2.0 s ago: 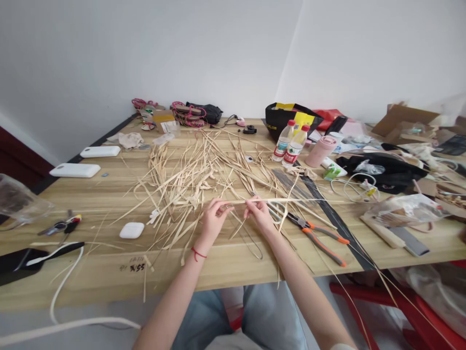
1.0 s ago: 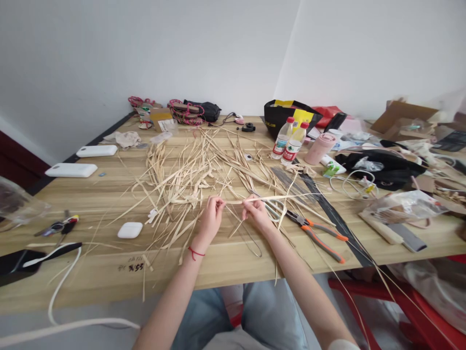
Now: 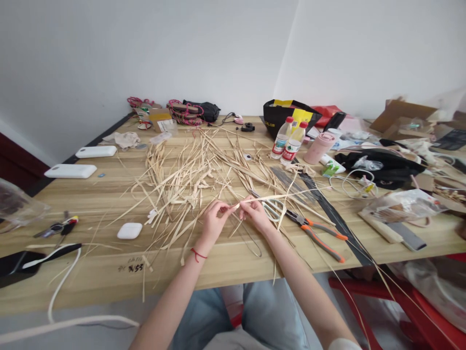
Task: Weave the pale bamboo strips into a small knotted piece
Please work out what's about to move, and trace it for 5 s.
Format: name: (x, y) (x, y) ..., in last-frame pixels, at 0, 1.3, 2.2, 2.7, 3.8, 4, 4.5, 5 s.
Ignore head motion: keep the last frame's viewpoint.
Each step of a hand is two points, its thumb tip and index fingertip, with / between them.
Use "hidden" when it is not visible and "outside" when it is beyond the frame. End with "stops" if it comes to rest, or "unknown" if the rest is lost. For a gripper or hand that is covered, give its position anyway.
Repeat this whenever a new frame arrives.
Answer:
long pale bamboo strip: (265, 197) (261, 195) (266, 192) (257, 193) (275, 192) (274, 193) (266, 193) (269, 193)
thin looped strand: (252, 244) (252, 244) (252, 244) (252, 244) (235, 229) (241, 237) (231, 228) (229, 224)
left hand: (234, 211)/(231, 212) (231, 209)/(230, 204) (230, 210)/(232, 205) (235, 215)/(234, 220) (223, 205)/(220, 204) (232, 213)/(227, 210) (228, 208)/(225, 206) (223, 206)/(221, 201)
right hand: (242, 204)/(243, 207) (247, 199)/(246, 202) (246, 199)/(247, 199) (244, 202)/(245, 200) (270, 190)/(268, 192) (268, 190)/(266, 193) (264, 192)/(267, 194) (273, 192)/(274, 193)

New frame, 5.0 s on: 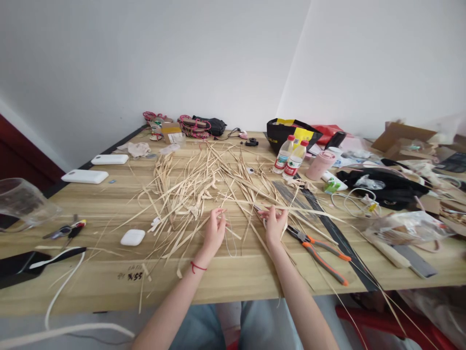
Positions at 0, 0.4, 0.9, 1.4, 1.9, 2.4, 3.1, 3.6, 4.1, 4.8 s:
long pale bamboo strip: (271, 207) (271, 207) (267, 205) (263, 201) (261, 206) (263, 209) (260, 211) stops
white-handled scissors: (274, 222) (274, 222) (274, 222) (274, 222) (274, 222) (266, 216) (289, 242) (243, 254) (235, 250) (236, 252)
thin looped strand: (230, 236) (235, 237) (239, 239) (242, 246) stops
left hand: (225, 217)/(224, 212) (231, 221)/(228, 210) (231, 224)/(231, 211) (222, 219)/(223, 218) (224, 229)/(224, 229) stops
right hand: (274, 206)/(276, 207) (273, 206)/(274, 205) (260, 206)/(263, 208) (250, 210)/(254, 211) (266, 213)/(268, 211) (272, 222)/(269, 215) (279, 243)/(285, 246) (241, 244)/(238, 261) (229, 242)/(233, 254) (229, 245)/(235, 256)

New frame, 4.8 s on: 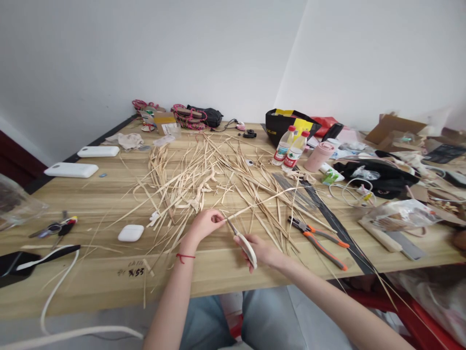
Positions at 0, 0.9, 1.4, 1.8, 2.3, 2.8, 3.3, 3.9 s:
long pale bamboo strip: (258, 202) (259, 203) (260, 203) (262, 204) (263, 201) (260, 202) (258, 201) (249, 218)
white-handled scissors: (243, 244) (243, 246) (288, 212) (288, 213) (303, 206) (313, 213) stops
left hand: (224, 222)/(225, 223) (224, 220)/(223, 221) (212, 207)/(212, 206) (228, 216)/(227, 217) (224, 213)/(225, 215) (223, 213)/(223, 216) (223, 214)/(222, 217) (227, 226)/(227, 230)
right hand: (234, 238)/(239, 248) (235, 242)/(238, 249) (292, 218)/(288, 210) (298, 221)/(290, 214) (309, 215)/(304, 209) (294, 209)/(292, 205) (247, 215)/(250, 203) (253, 218)/(257, 213)

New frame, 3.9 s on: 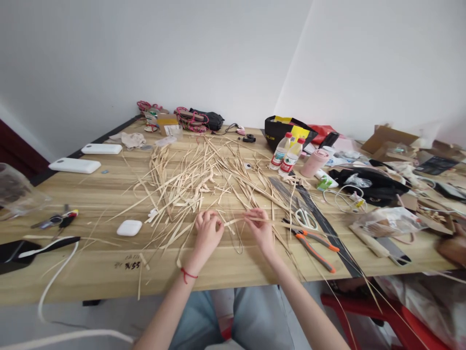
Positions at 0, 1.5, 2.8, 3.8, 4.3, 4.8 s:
long pale bamboo strip: (244, 219) (245, 240) (228, 239) (247, 251) (259, 246) (259, 242)
left hand: (222, 225)/(222, 229) (242, 233)/(240, 237) (236, 231)/(235, 235) (234, 247)/(234, 249) (244, 244)/(239, 244) (246, 247)/(241, 245)
right hand: (247, 218)/(251, 213) (245, 244)/(248, 238) (236, 249)/(231, 247) (250, 247)/(244, 239) (269, 231)/(254, 232) (268, 226)/(253, 233)

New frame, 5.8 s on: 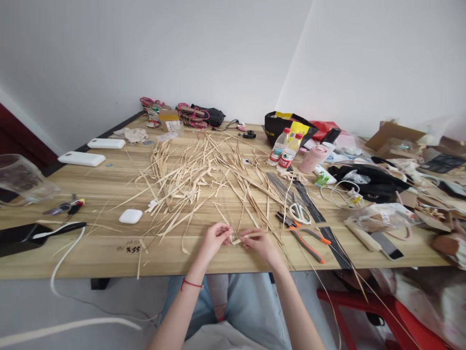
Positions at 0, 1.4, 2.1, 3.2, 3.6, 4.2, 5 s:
long pale bamboo strip: (251, 234) (256, 216) (259, 215) (262, 223) (263, 221) (263, 222) (256, 219)
left hand: (234, 232)/(232, 230) (234, 236)/(230, 235) (234, 236)/(229, 235) (230, 232)/(226, 232) (230, 232)/(226, 232) (230, 231)/(225, 232) (223, 233)/(222, 235)
right hand: (241, 238)/(241, 237) (241, 229)/(247, 223) (239, 233)/(241, 233) (232, 239)/(227, 237) (232, 238)/(228, 236) (232, 238)/(228, 236) (236, 250)/(236, 243)

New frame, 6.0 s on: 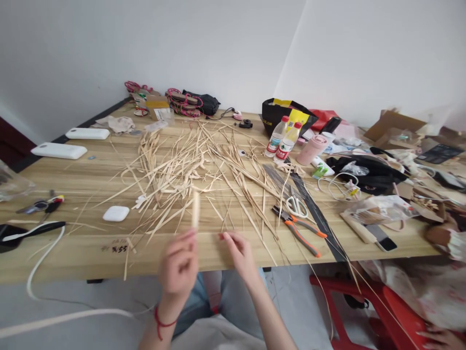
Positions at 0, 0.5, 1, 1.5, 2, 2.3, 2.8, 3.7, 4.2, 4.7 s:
long pale bamboo strip: (196, 209) (220, 225) (189, 208) (138, 143) (202, 189) (201, 185) (198, 195) stops
white-handled scissors: (295, 203) (295, 203) (295, 203) (295, 203) (292, 199) (300, 194) (233, 232) stops
left hand: (193, 245)/(193, 258) (224, 251)/(218, 242) (203, 222)/(202, 221) (153, 161)/(136, 149) (206, 197)/(203, 184) (213, 200)/(198, 185) (213, 206)/(208, 204) (212, 210)/(210, 207) stops
right hand: (228, 236)/(220, 238) (224, 236)/(226, 234) (244, 226)/(241, 223) (274, 212)/(272, 207) (292, 202)/(299, 200) (298, 204)/(307, 198) (236, 250)/(239, 224) (236, 251)/(238, 226) stops

